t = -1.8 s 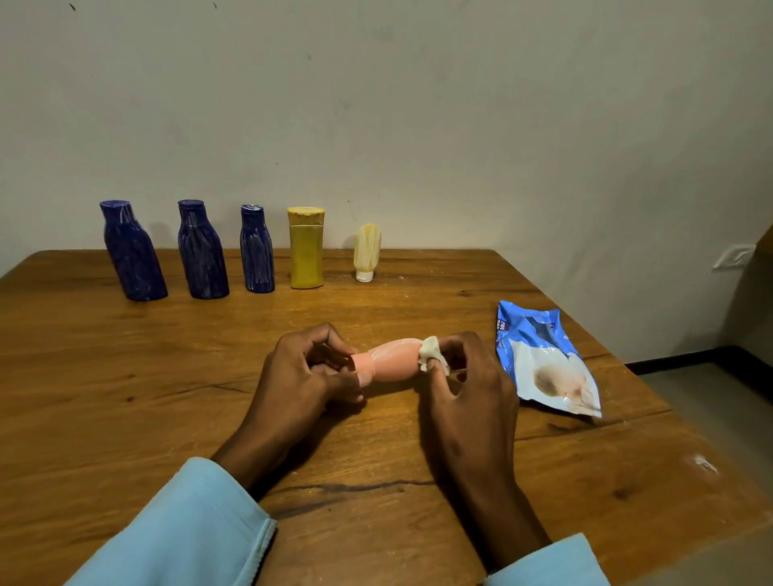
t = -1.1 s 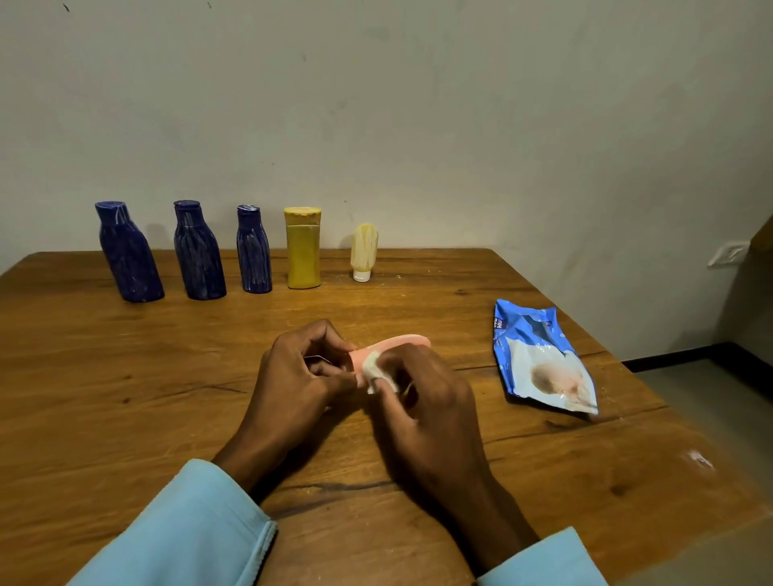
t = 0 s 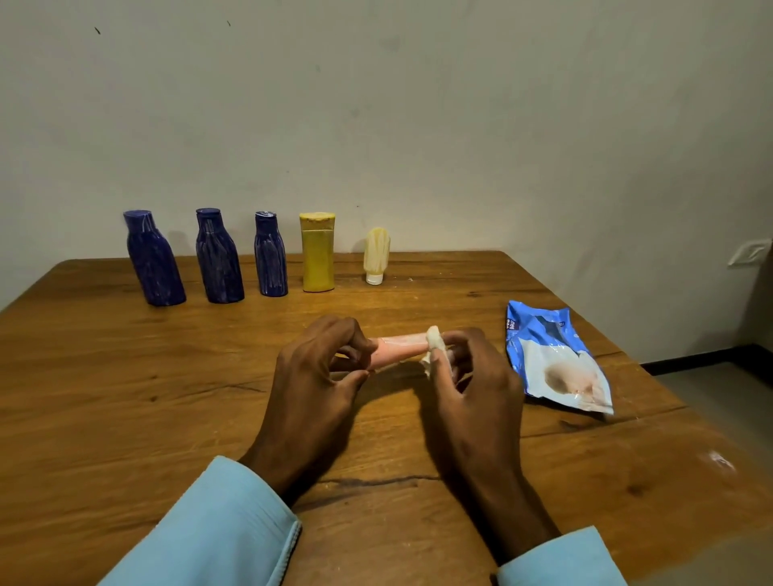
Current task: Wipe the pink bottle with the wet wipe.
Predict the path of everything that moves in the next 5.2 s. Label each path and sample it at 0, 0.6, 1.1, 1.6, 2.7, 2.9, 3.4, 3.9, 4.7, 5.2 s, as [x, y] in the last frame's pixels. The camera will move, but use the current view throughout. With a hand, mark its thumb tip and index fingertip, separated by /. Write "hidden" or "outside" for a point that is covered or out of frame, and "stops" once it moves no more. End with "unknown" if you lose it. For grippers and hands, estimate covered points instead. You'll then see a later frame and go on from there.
white wet wipe: [435, 347] [394, 364] [391, 363] [442, 346] [397, 357] [399, 361] [397, 359] [402, 352] [438, 347] [419, 352]
left hand: [371, 371]/[371, 358] [373, 372]/[378, 360] [375, 366]/[379, 356] [367, 368]/[374, 338] [379, 377]/[373, 344] [385, 381]/[375, 348] [379, 377]/[367, 349] [380, 381]/[368, 353] [358, 341]/[356, 351] [357, 338]/[362, 358]
right hand: [434, 354]/[440, 332] [397, 376]/[396, 360] [396, 376]/[395, 362] [445, 351]/[448, 338] [400, 369]/[400, 351] [404, 365]/[405, 351] [400, 370]/[400, 357] [410, 365]/[413, 350] [447, 352]/[452, 337] [420, 366]/[421, 347]

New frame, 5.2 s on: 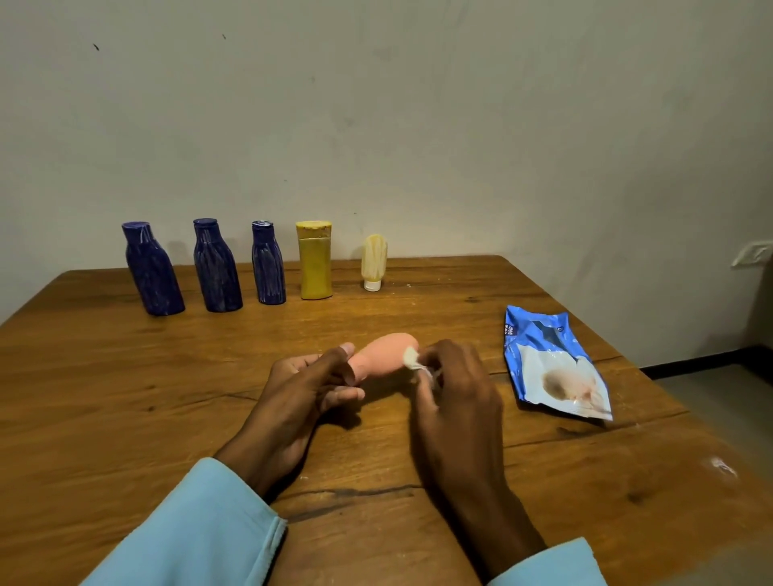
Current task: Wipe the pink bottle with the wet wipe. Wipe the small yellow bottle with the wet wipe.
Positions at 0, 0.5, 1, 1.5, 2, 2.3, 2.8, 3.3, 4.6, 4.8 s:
pink bottle: [380, 356] [384, 350] [353, 351] [390, 342] [379, 363] [372, 366] [374, 342] [378, 322] [444, 327] [444, 325]
white wet wipe: [414, 360] [374, 367] [401, 360] [433, 348] [413, 360] [400, 358] [438, 354] [392, 357] [484, 342] [481, 356]
left hand: [352, 346]/[358, 366] [362, 351]/[374, 368] [347, 346]/[357, 361] [379, 383]/[376, 353] [377, 381]/[369, 348] [387, 385]/[380, 352] [351, 347]/[348, 328] [371, 366]/[346, 338] [446, 354]/[439, 328] [397, 331]/[408, 299]
right hand: [416, 374]/[416, 355] [385, 381]/[380, 365] [410, 379]/[408, 360] [440, 357]/[444, 339] [414, 372]/[414, 357] [409, 373]/[408, 349] [445, 355]/[444, 346] [398, 331]/[382, 320] [479, 340]/[478, 327] [463, 350]/[470, 334]

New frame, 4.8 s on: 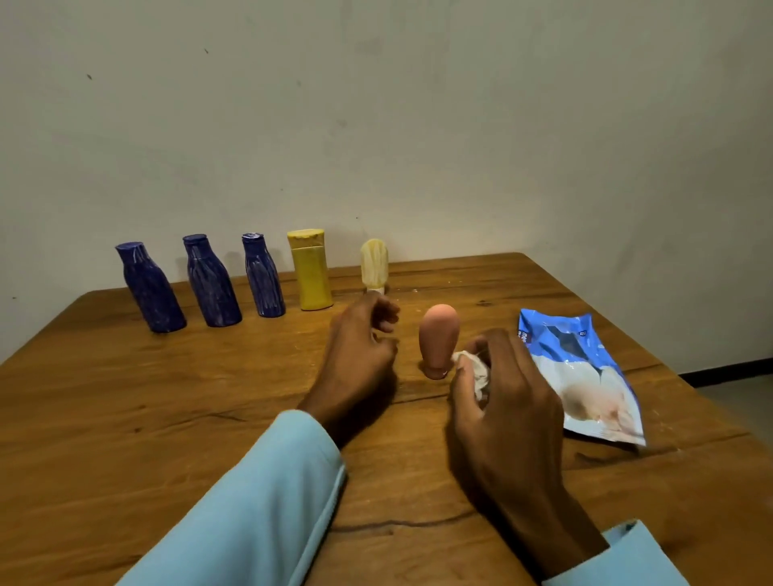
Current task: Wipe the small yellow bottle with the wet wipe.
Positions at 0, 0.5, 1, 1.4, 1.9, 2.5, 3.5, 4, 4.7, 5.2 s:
white wet wipe: [473, 372] [395, 405] [396, 398] [400, 395] [407, 412] [404, 339] [407, 369] [388, 379] [417, 358] [426, 356]
small yellow bottle with white cap: [374, 265] [379, 275] [367, 279] [345, 417] [373, 407] [378, 388] [370, 360] [369, 362] [372, 369] [374, 368]
left hand: [390, 343]/[401, 308] [369, 244]/[371, 233] [349, 247]/[354, 246] [335, 364]/[338, 368] [380, 462]/[375, 384] [368, 443]/[361, 400] [347, 401]/[345, 385] [343, 395]/[345, 386] stops
right hand: [453, 366]/[460, 348] [382, 402]/[378, 392] [385, 397]/[382, 388] [401, 417]/[398, 385] [408, 432]/[402, 403] [409, 355]/[412, 328] [401, 379]/[398, 361] [389, 385]/[388, 369] [413, 368]/[417, 339] [422, 365]/[426, 343]

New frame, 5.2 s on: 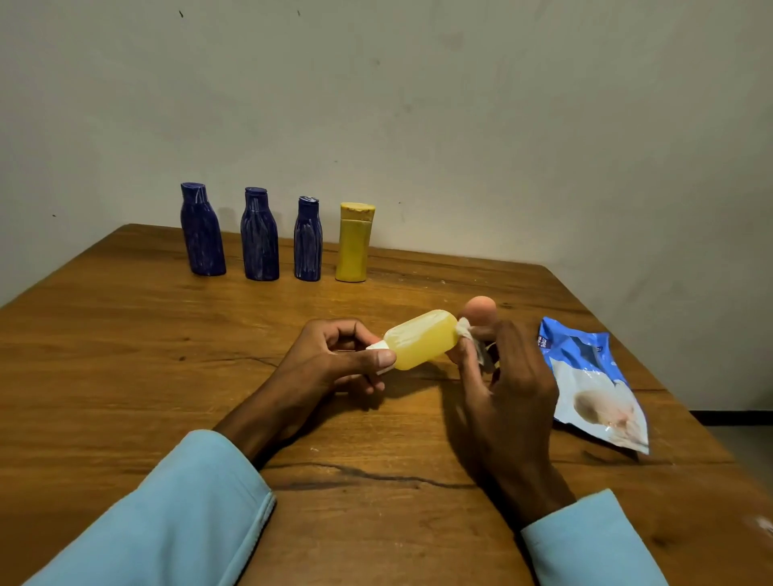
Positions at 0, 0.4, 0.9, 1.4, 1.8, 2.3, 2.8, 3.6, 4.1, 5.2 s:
white wet wipe: [471, 337] [433, 350] [416, 352] [422, 348] [423, 354] [460, 336] [455, 341] [425, 348] [417, 357] [411, 360]
left hand: [388, 359]/[385, 355] [387, 352]/[383, 352] [382, 346]/[380, 351] [383, 340]/[383, 355] [381, 340]/[379, 353] [385, 343]/[381, 353] [383, 344]/[379, 353] [389, 346]/[382, 351] [385, 346]/[382, 351] [402, 367]/[377, 340]
right hand: [465, 345]/[473, 326] [433, 361]/[438, 349] [419, 367]/[423, 356] [425, 363]/[427, 349] [419, 367]/[421, 348] [454, 350]/[460, 324] [453, 350]/[459, 334] [423, 367]/[427, 346] [413, 372]/[416, 353] [408, 373]/[408, 355]

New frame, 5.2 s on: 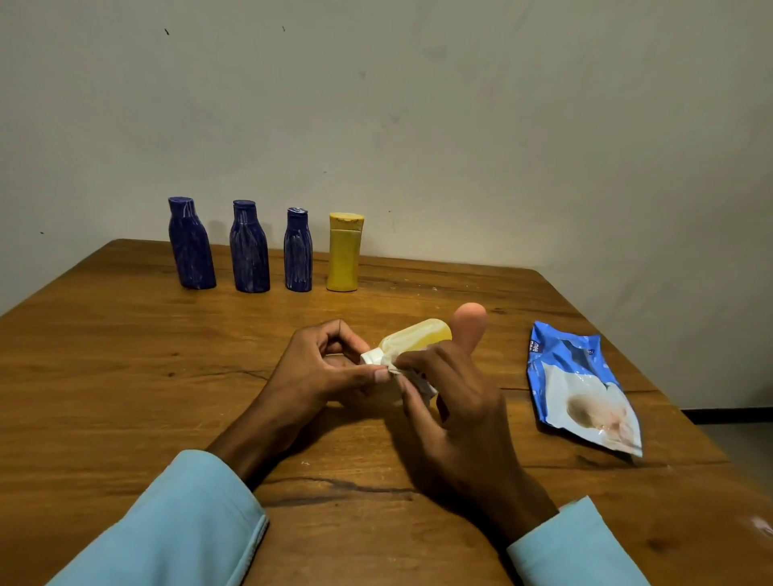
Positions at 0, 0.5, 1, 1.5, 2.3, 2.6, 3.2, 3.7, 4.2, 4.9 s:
white wet wipe: [401, 370] [405, 364] [458, 345] [475, 342] [386, 366] [469, 339] [452, 336] [395, 371] [394, 365] [385, 364]
left hand: [392, 376]/[368, 350] [389, 384]/[365, 355] [389, 386]/[366, 353] [388, 385]/[365, 353] [379, 382]/[361, 355] [388, 384]/[364, 353] [383, 378]/[363, 355] [375, 351]/[362, 351] [383, 377]/[363, 350] [386, 381]/[369, 351]
right hand: [399, 382]/[397, 365] [410, 369]/[411, 356] [454, 348]/[461, 332] [471, 343]/[480, 329] [390, 388]/[394, 369] [469, 343]/[478, 327] [455, 347]/[462, 324] [400, 384]/[402, 373] [399, 380]/[401, 363] [393, 386]/[393, 368]

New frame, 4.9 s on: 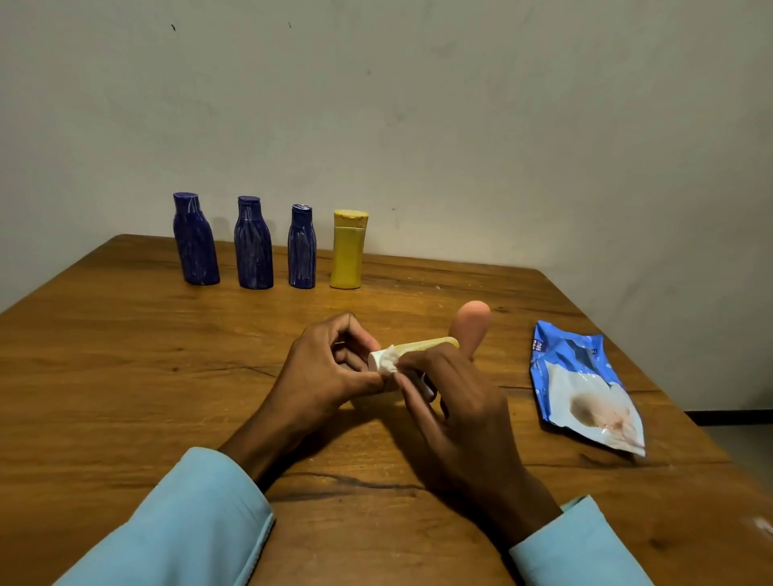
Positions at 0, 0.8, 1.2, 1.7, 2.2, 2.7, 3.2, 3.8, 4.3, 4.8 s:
white wet wipe: [390, 361] [463, 336] [456, 334] [449, 337] [439, 346] [443, 345] [444, 343] [379, 361] stops
small yellow bottle with white cap: [415, 350] [416, 349] [414, 347] [409, 350] [407, 351] [400, 358] [396, 355] [405, 350] stops
left hand: [390, 379]/[373, 348] [394, 376]/[370, 342] [393, 375]/[370, 341] [388, 373]/[370, 339] [378, 343]/[371, 329] [366, 328]/[369, 340] [360, 320]/[358, 362] [372, 328]/[362, 358] [375, 329]/[364, 358] [379, 333]/[366, 361]
right hand: [398, 384]/[398, 366] [464, 345]/[474, 323] [461, 344]/[466, 330] [451, 350]/[458, 335] [444, 355]/[448, 342] [448, 352]/[452, 334] [447, 350]/[450, 331] [385, 387]/[387, 367] [393, 377]/[395, 362] [389, 381]/[391, 361]

